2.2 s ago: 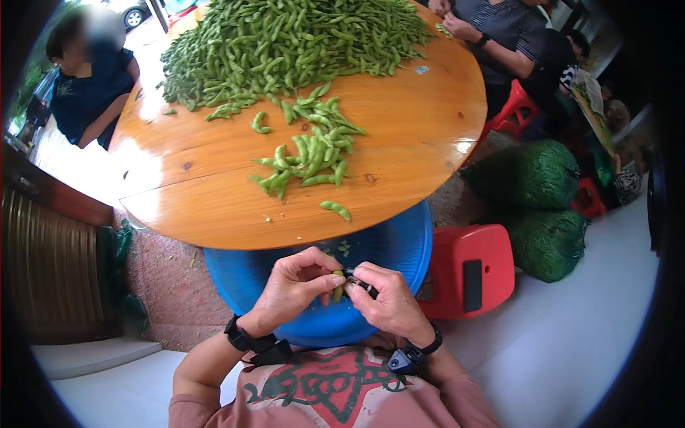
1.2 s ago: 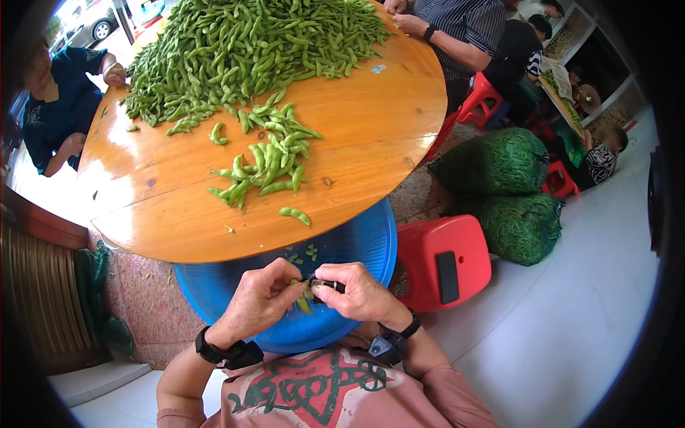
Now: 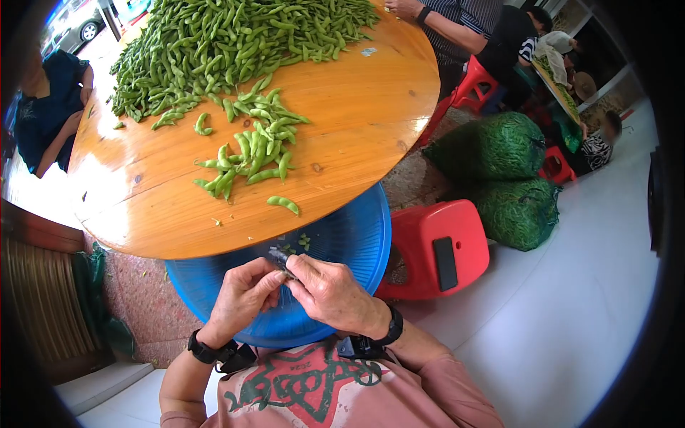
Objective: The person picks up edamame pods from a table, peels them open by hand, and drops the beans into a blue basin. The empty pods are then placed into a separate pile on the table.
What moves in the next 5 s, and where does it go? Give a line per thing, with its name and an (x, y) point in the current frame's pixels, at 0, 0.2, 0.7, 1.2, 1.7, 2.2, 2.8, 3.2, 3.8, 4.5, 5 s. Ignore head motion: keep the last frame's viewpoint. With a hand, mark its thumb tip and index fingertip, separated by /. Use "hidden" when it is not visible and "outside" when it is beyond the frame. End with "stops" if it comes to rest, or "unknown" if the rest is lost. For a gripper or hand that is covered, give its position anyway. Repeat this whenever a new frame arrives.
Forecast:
small black cutting tool: (280, 259) (277, 258) (265, 267) (269, 259) (269, 261) (293, 258) (318, 248) (311, 268) (317, 265) stops
green edamame pod: (287, 275) hidden hidden hidden hidden (299, 275) (293, 253) (294, 251) (302, 251) (306, 246) (299, 258)
left hand: (281, 274)/(280, 285) (283, 274)/(286, 287) (282, 290)/(279, 283) (283, 284)/(280, 279) (281, 283)/(282, 286) (286, 283)/(284, 282) (280, 269)/(287, 277) (289, 267)/(288, 273) (291, 268)/(291, 278) (299, 264)/(293, 267) (296, 271)/(294, 278)
right hand: (291, 285)/(286, 266) (290, 284)/(288, 264) (289, 295)/(272, 273) (290, 288)/(275, 263) (287, 288)/(274, 263) (298, 279)/(293, 261) (310, 259)/(308, 253) (305, 270)/(301, 279) (311, 270)/(301, 271) (314, 271)/(308, 272) (309, 277)/(303, 279)

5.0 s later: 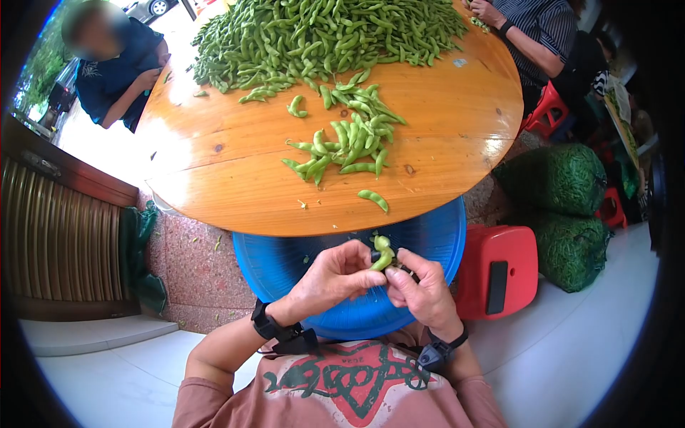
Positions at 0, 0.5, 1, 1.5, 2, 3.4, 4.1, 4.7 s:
small black cutting tool: (400, 267) (385, 272) (488, 271) (418, 254) (400, 261) (390, 275) (383, 259) (391, 254)
green edamame pod: (382, 255) (376, 250) (474, 257) hidden hidden hidden hidden hidden
green edamame pod: (375, 198) (375, 198) (375, 198) (392, 239) (383, 256) (374, 272) (369, 251) (378, 252)
left hand: (377, 267)/(371, 274) (363, 254)/(378, 251) (365, 254)/(371, 239) (384, 245)/(383, 249) (371, 260)/(370, 260) (367, 271)/(377, 259) (366, 253)/(382, 238) (374, 253)/(383, 247)
right hand: (387, 274)/(380, 276) (379, 271)/(378, 264) (482, 278)/(482, 271) (411, 255)/(402, 260) (393, 264)/(386, 269) (386, 280)/(386, 276) (378, 264)/(378, 257) (387, 256)/(390, 254)

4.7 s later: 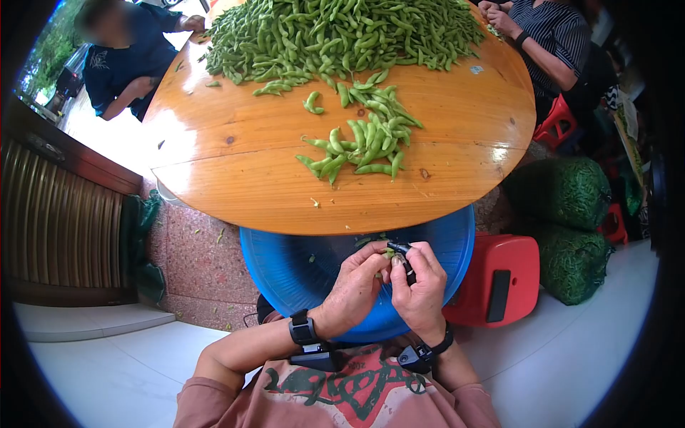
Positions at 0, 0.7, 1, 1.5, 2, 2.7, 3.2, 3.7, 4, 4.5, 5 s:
small black cutting tool: (402, 258) (412, 260) (415, 257) (405, 269) (407, 271) (512, 257) (467, 237) (457, 238) (431, 227) (412, 254) (401, 271)
green edamame pod: (389, 255) (391, 258) (386, 260) (387, 262) (385, 265) (487, 250) hidden hidden hidden hidden hidden
green edamame pod: hidden hidden hidden hidden hidden hidden hidden hidden (417, 216) (401, 249) (379, 264)
left hand: (385, 256)/(394, 250) (377, 263)/(379, 264) (374, 265)/(367, 269) (391, 267)/(384, 278) (385, 274)/(378, 289) (384, 262)/(379, 251) (401, 174)/(390, 158) (406, 169)/(403, 155) (411, 230)/(402, 224) (395, 259)/(385, 257) (383, 269)/(384, 257)
right hand: (398, 260)/(401, 257) (402, 263)/(402, 265) (407, 262)/(412, 254) (398, 273)/(406, 265) (393, 277)/(393, 273) (501, 259)/(513, 251) (465, 240)/(468, 242) (455, 241)/(456, 243) (425, 235)/(419, 239) (406, 255)/(396, 253) (391, 278)/(393, 270)

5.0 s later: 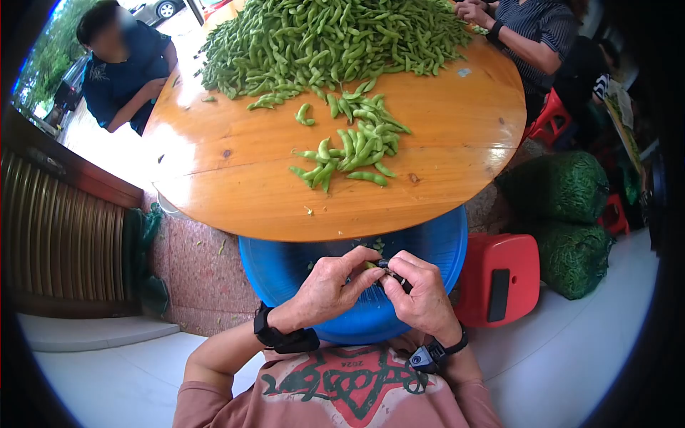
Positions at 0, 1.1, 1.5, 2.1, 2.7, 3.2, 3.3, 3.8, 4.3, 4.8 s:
small black cutting tool: (393, 273) (501, 255) (417, 248) (390, 272) (392, 265) (383, 256) (388, 260) (392, 262) (444, 256) (484, 253)
green edamame pod: (367, 177) (373, 177) (387, 228) (380, 276) (378, 262) (369, 251) (372, 254) (381, 252) (428, 257) hidden
left hand: (376, 272)/(377, 260) (363, 187)/(368, 171) (375, 242)/(371, 240) (363, 276)/(366, 282) (375, 265)/(388, 251) (370, 261)/(384, 252) (363, 257)/(374, 251) (367, 253)/(381, 253) (372, 281)/(383, 276) (327, 184)/(325, 174)
right hand: (384, 280)/(386, 272) (498, 261)/(499, 247) (411, 254)/(407, 264) (390, 276)/(380, 278) (390, 268)/(393, 261) (383, 263)/(384, 261) (385, 263)/(389, 258) (394, 258)/(394, 262) (439, 261)/(431, 263) (484, 255)/(484, 255)

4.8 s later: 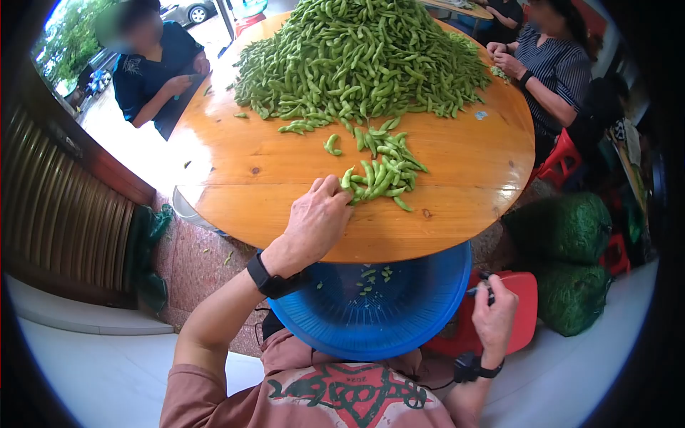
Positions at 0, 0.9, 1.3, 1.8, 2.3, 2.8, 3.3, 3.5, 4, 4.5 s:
small black cutting tool: (484, 285) (398, 294) (410, 288) (413, 291) (507, 278) (399, 290) (400, 295) (402, 291) (419, 288) (403, 295)
green edamame pod: hidden (382, 303) (371, 294) (391, 297) hidden hidden hidden hidden hidden hidden
green edamame pod: hidden (357, 205) (357, 205) (357, 205) (359, 199) (384, 288) (386, 295) (387, 297) (381, 288) (384, 293)
left hand: (349, 211)/(348, 202) (375, 299)/(379, 305) (367, 298)/(364, 300) (384, 298)/(387, 295) (353, 210)/(351, 200) (380, 293)/(381, 290) (384, 300)/(385, 303) (384, 298)/(377, 310) (379, 289)/(389, 290) (381, 302)/(379, 295)
right hand: (483, 287)/(484, 287) (398, 307)/(396, 307) (404, 295)/(407, 300) (402, 296)/(409, 291) (503, 278)/(507, 277) (395, 298)/(392, 300) (398, 298)/(397, 302) (397, 300)/(398, 298) (414, 294)/(412, 297) (398, 297)/(393, 301)

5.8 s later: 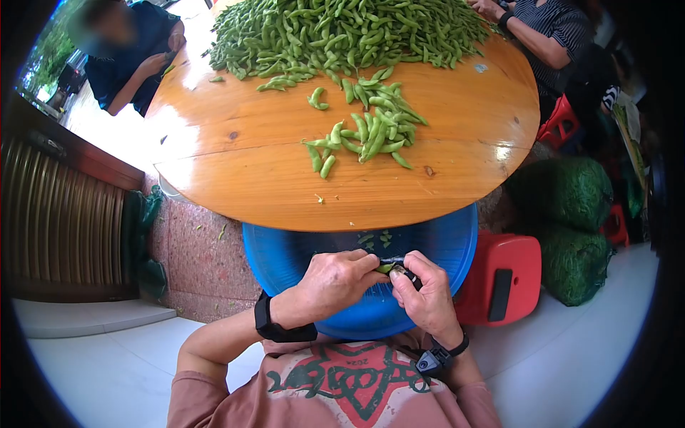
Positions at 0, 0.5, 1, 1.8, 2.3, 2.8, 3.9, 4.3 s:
small black cutting tool: (398, 269) (393, 268) (433, 256) (425, 250) (396, 255) (398, 268) (397, 258) (509, 257)
green edamame pod: (384, 269) (374, 273) (409, 260) hidden hidden hidden hidden hidden
green edamame pod: (327, 166) (327, 166) (327, 166) (363, 203) (385, 250) (387, 265) (381, 254) (499, 249)
left hand: (378, 280)/(369, 269) (378, 265)/(374, 290) (368, 287)/(380, 282) (349, 203)/(346, 197) (376, 253)/(368, 247) (390, 272)/(391, 256) (381, 266)/(394, 261) (320, 216)/(339, 205)
right hand: (394, 275)/(394, 274) (390, 274)/(392, 269) (429, 261)/(430, 265) (418, 258)/(417, 263) (389, 261)/(387, 266) (392, 275)/(392, 277) (395, 262)/(395, 261) (507, 261)/(509, 250)

